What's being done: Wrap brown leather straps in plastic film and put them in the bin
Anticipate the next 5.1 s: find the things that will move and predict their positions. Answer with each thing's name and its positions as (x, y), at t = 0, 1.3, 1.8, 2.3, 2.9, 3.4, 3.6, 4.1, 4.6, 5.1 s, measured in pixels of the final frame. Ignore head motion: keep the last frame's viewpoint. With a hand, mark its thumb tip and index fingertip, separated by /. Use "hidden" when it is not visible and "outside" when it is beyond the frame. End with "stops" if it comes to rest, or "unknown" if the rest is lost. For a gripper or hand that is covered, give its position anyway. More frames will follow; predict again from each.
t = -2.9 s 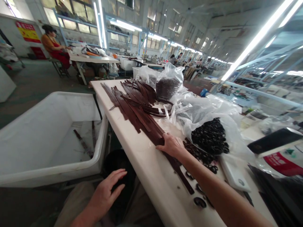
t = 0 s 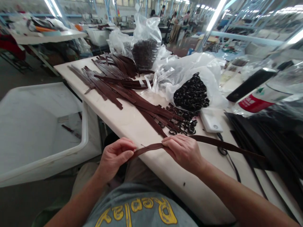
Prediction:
brown leather strap: (196, 139) (219, 160) (219, 156) (211, 152) (214, 143) (217, 132) (218, 132) (230, 137) (241, 140) (249, 140)
clear plastic film sleeve: hidden hidden hidden hidden hidden hidden (150, 84) (160, 103) (167, 115) (174, 124)
left hand: (131, 151)/(133, 147) (144, 169)/(148, 156) (158, 156)/(157, 141) (143, 139)/(138, 126) (147, 122)/(146, 112) (145, 93)/(145, 93) (148, 93)/(147, 93) (155, 111)/(156, 110) (157, 124)/(160, 124) (171, 138)/(168, 141)
right hand: (163, 145)/(165, 148) (223, 161)/(224, 160) (172, 164)/(170, 148) (143, 145)/(144, 139) (150, 128)/(151, 130) (160, 121)/(162, 124) (164, 117)/(165, 120) (174, 109)/(175, 111) (182, 128)/(183, 131) (184, 136)/(186, 139)

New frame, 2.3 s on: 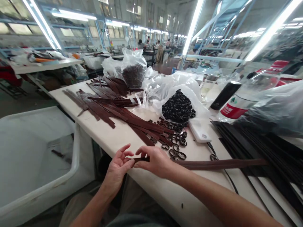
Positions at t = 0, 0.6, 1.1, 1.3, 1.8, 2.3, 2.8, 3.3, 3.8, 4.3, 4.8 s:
brown leather strap: (199, 165) (200, 155) (200, 144) (201, 144) (211, 147) (218, 151) (226, 149) (225, 150) (225, 150) (227, 148) (227, 145)
clear plastic film sleeve: hidden hidden hidden (140, 101) (148, 119) (156, 131) (163, 140) (165, 144) (168, 142) (158, 137) (156, 134)
left hand: (133, 159)/(129, 145) (136, 140)/(135, 130) (136, 110)/(135, 110) (139, 110)/(138, 109) (145, 128)/(145, 126) (148, 141)/(150, 141) (161, 154)/(159, 157) (166, 165)/(166, 167) (174, 168)/(171, 165) (163, 146)/(163, 149) (160, 141)/(161, 143)
right hand: (133, 165)/(136, 158) (140, 146)/(141, 148) (149, 138)/(150, 141) (152, 133)/(154, 137) (160, 125)/(162, 126) (168, 144)/(169, 146) (172, 151)/(175, 154) (169, 157)/(170, 157) (167, 160)/(168, 161) (174, 152)/(175, 152) (171, 154)/(172, 156)

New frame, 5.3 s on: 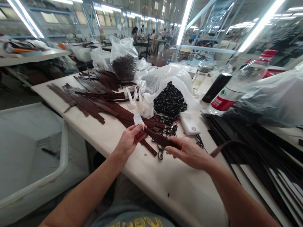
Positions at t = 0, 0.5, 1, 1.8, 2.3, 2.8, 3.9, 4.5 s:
brown leather strap: (213, 153) (198, 177) (193, 174) (174, 156) (171, 154) (171, 152) (215, 143) (204, 149)
clear plastic film sleeve: (138, 117) (140, 118) (150, 125) (134, 117) (145, 136) (153, 144) (189, 149) (203, 149)
left hand: (144, 126)/(144, 126) (151, 128)/(151, 128) (148, 122)/(152, 122) (141, 124)/(144, 122) (144, 132)/(147, 128) (144, 138)/(150, 136) (151, 143)/(149, 135) (150, 153)/(148, 146)
right hand: (165, 148)/(166, 148) (162, 148)/(163, 152) (161, 142)/(164, 151) (159, 145)/(161, 155) (157, 146)/(160, 157) (157, 150)/(158, 156) (179, 135)/(179, 129) (152, 156)/(151, 153)

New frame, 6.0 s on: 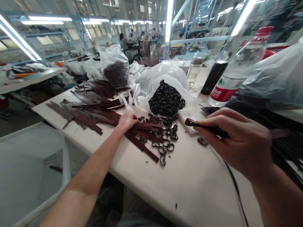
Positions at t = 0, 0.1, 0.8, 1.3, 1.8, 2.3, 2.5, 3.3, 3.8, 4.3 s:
brown leather strap: (265, 135) (252, 139) (228, 153) (225, 160) (214, 164) (207, 168) (207, 168) (200, 176) (196, 178) (156, 150)
clear plastic film sleeve: (277, 134) (258, 139) (227, 153) (220, 160) (210, 165) (204, 168) (204, 168) (201, 176) (203, 178) (167, 150)
small dark keeper loop: (138, 119) (138, 119) (152, 145) (153, 152) (146, 160) (146, 163) (147, 162) (147, 166) (148, 165) (122, 155)
left hand: (138, 121)/(137, 121) (139, 122)/(138, 121) (155, 150)/(149, 146) (155, 161)/(152, 151) (149, 165)/(145, 159) (147, 168)/(143, 163) (148, 168)/(144, 162) (147, 169)/(143, 164) (150, 169)/(146, 163) (122, 160)/(121, 153)
right hand: (196, 127)/(197, 127) (189, 130)/(189, 130) (163, 148)/(162, 148) (157, 157)/(157, 158) (152, 163)/(152, 163) (150, 167)/(151, 167) (149, 169)/(150, 165) (149, 169)/(153, 172) (148, 169)/(153, 169) (164, 145)/(150, 147)

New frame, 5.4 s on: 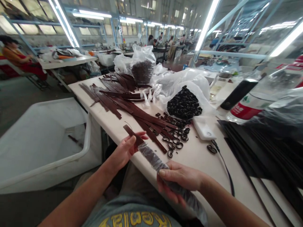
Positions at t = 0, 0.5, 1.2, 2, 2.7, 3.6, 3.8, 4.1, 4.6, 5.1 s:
brown leather strap: (168, 175) (163, 175) (232, 178) (230, 173) (228, 168) (234, 170) (237, 170) (233, 168) (231, 171) (231, 173)
clear plastic film sleeve: (166, 172) (154, 168) (212, 171) (232, 174) (235, 170) (237, 171) (241, 171) (237, 170) (235, 172) (233, 173)
small dark keeper loop: hidden hidden hidden hidden hidden (162, 115) (162, 111) (157, 133) (158, 142) (160, 146)
left hand: (135, 135)/(143, 134) (106, 126)/(105, 124) (161, 148)/(158, 140) (157, 153)/(157, 145) (159, 134)/(160, 134) (162, 115)/(164, 116) (161, 110)/(162, 110) (156, 133)/(155, 129) (158, 144)/(157, 138) (160, 149)/(161, 144)
right hand: (159, 170)/(161, 192) (168, 200)/(165, 188) (188, 176)/(182, 148) (161, 154)/(161, 155) (166, 148)/(167, 152) (164, 150)/(166, 151) (168, 145)/(169, 146) (171, 142)/(171, 144) (167, 146)/(166, 147) (164, 148)/(164, 150)

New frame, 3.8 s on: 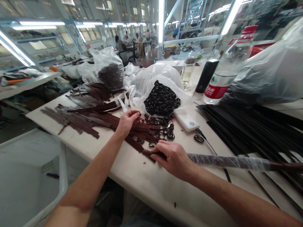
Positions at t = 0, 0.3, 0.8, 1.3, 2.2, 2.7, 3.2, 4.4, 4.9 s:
brown leather strap: (225, 162) (221, 165) (220, 168) (220, 169) (208, 171) (206, 172) (201, 169) (162, 167) (52, 190)
clear plastic film sleeve: (229, 162) (225, 165) (223, 169) (222, 169) (212, 172) (208, 172) (207, 170) (160, 166) (40, 187)
small dark keeper loop: (140, 115) (138, 144) (139, 157) (144, 159) (131, 157) (136, 159) (135, 159) hidden hidden
left hand: (138, 115)/(140, 114) (136, 145)/(136, 139) (139, 160)/(139, 151) (144, 164)/(144, 156) (131, 159)/(130, 153) (138, 163)/(137, 156) (135, 161)/(135, 155) (137, 163)/(142, 149) (14, 159)/(28, 149)
right hand: (153, 154)/(154, 156) (153, 152)/(154, 154) (150, 159)/(150, 160) (148, 163)/(149, 163) (146, 167)/(145, 153) (147, 163)/(148, 163) (148, 165)/(150, 161) (148, 163)/(152, 166) (158, 146)/(157, 141)

